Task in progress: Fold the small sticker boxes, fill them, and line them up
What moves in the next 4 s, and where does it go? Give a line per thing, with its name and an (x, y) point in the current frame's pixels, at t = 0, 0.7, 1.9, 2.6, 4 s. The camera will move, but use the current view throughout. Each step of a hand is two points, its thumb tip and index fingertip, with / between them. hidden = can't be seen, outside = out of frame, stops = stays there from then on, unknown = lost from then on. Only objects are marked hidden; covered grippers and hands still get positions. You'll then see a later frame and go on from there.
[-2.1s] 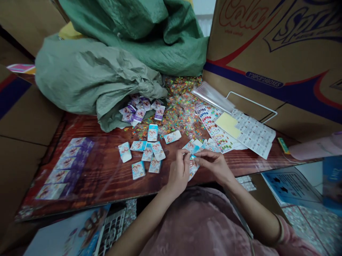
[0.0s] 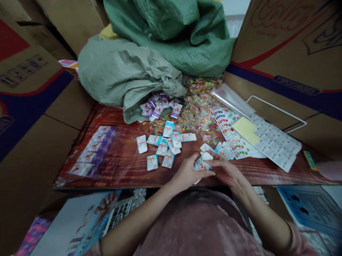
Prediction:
small blue and white sticker box: (202, 164) (202, 166) (163, 139) stops
small blue and white sticker box: hidden hidden (204, 159) (206, 165) (206, 167)
left hand: (212, 171)/(205, 163) (198, 157)/(199, 153) (208, 159)/(205, 163) (211, 176)/(210, 183) (201, 158)/(202, 155)
right hand: (205, 162)/(204, 157) (205, 158)/(205, 157) (212, 155)/(212, 149) (209, 166)/(209, 169) (210, 162)/(207, 161)

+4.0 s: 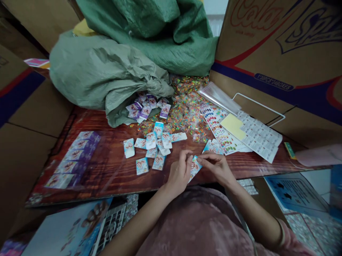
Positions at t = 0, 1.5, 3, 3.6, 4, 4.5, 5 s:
small blue and white sticker box: (194, 166) (155, 132) stops
small blue and white sticker box: hidden (208, 155) (186, 158) (186, 172) (190, 187) (190, 198) (192, 195)
left hand: (191, 157)/(192, 154) (203, 165)/(199, 158) (199, 166)/(202, 169) (198, 185)/(194, 181) (198, 185)/(193, 178) (190, 187)/(191, 185) (189, 187)/(189, 178)
right hand: (199, 161)/(196, 160) (210, 155)/(209, 146) (190, 159)/(187, 151) (193, 176)/(193, 174) (196, 185)/(197, 180) (205, 204)/(196, 197) (203, 196)/(198, 192)

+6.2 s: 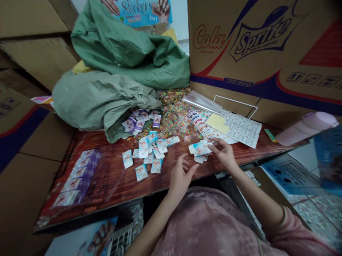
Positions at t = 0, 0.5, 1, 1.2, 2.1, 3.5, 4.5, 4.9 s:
small blue and white sticker box: (200, 149) (191, 165) (185, 168) (184, 167) (181, 165) (173, 158) (182, 156) (178, 156)
left hand: (195, 164)/(188, 155) (193, 167)/(195, 168) (191, 174)/(193, 171) (194, 175)/(190, 174) (176, 157)/(177, 154) (175, 153)/(172, 148) (186, 157)/(186, 150) (181, 155)/(178, 151)
right hand: (208, 146)/(208, 140) (192, 163)/(188, 156) (188, 170)/(186, 173) (188, 168)/(187, 167) (181, 158)/(181, 155) (184, 146)/(179, 141) (185, 148)/(183, 149) (190, 140)/(190, 141)

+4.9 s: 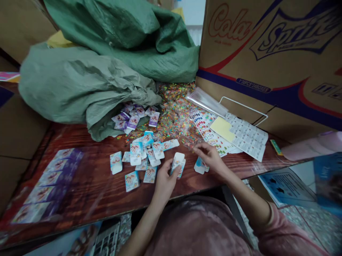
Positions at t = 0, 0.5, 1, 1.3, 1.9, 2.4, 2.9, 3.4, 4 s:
small blue and white sticker box: (178, 166) (173, 169) (175, 168) (173, 166) (180, 160) (178, 149) (182, 161) (174, 161) (172, 167)
colorful nail sticker sheet: (208, 133) (204, 126) (205, 128) (208, 136) (215, 145) (198, 149) (197, 173) (191, 168) (190, 170)
left hand: (182, 165)/(178, 159) (181, 169)/(178, 165) (188, 166)/(183, 165) (187, 164)/(182, 163) (192, 159)/(189, 157) (197, 151)/(190, 148) (199, 164)/(191, 161) (193, 167)/(185, 160) (187, 170)/(181, 166)
right hand: (194, 149)/(193, 149) (209, 139)/(211, 131) (207, 142)/(209, 133) (212, 138)/(211, 131) (218, 142)/(220, 144) (210, 161)/(211, 152) (205, 154)/(199, 153) (195, 166)/(190, 161) (192, 168)/(185, 163)

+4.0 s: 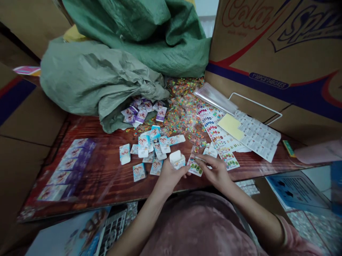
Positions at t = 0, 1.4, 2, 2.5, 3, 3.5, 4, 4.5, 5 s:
small blue and white sticker box: (178, 161) (182, 168) (183, 166) (185, 167) (186, 166) (186, 166) (187, 168) (186, 173) (166, 185)
colorful nail sticker sheet: (196, 165) (188, 160) (188, 161) hidden hidden hidden hidden hidden hidden
left hand: (193, 165)/(187, 161) (186, 165)/(185, 168) (188, 166)/(186, 166) (190, 166)/(189, 165) (187, 161)/(188, 164) (186, 160)/(186, 164) (188, 164)/(188, 161) (187, 167)/(188, 162) (170, 174)/(174, 167)
right hand: (197, 164)/(191, 158) (195, 153)/(192, 150) (191, 158)/(191, 157) (190, 161)/(185, 154) (188, 161)/(187, 150) (189, 161)/(187, 156) (191, 161)/(189, 159) (191, 166)/(189, 168) (178, 174)/(170, 173)

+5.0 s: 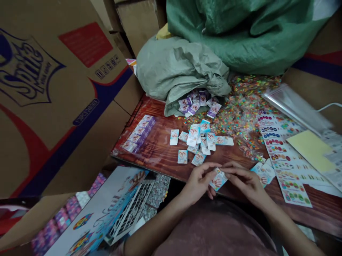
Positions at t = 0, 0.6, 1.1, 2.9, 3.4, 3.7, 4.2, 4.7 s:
small blue and white sticker box: (217, 179) (164, 141) (165, 138) (154, 143) stops
small blue and white sticker box: (183, 156) (183, 156) (182, 156) (161, 137) stops
small blue and white sticker box: (174, 137) (174, 137) (174, 137) hidden (188, 145) (175, 139) (222, 160) (223, 160)
colorful nail sticker sheet: (281, 158) (281, 158) (281, 158) (281, 158) (281, 158) (281, 158) (276, 150) (276, 148)
left hand: (219, 171)/(221, 166) (166, 139)/(161, 139) (166, 137)/(161, 133) (157, 145)/(149, 139) (186, 149)/(189, 136) (187, 139)/(182, 138) (239, 168)/(232, 164) (244, 168)/(237, 161)
right hand: (227, 175)/(218, 170) (188, 167)/(183, 157) (179, 164)/(178, 150) (169, 140)/(168, 130) (196, 150)/(193, 137) (248, 153)/(245, 151) (280, 152)/(281, 150) (278, 153)/(288, 145)

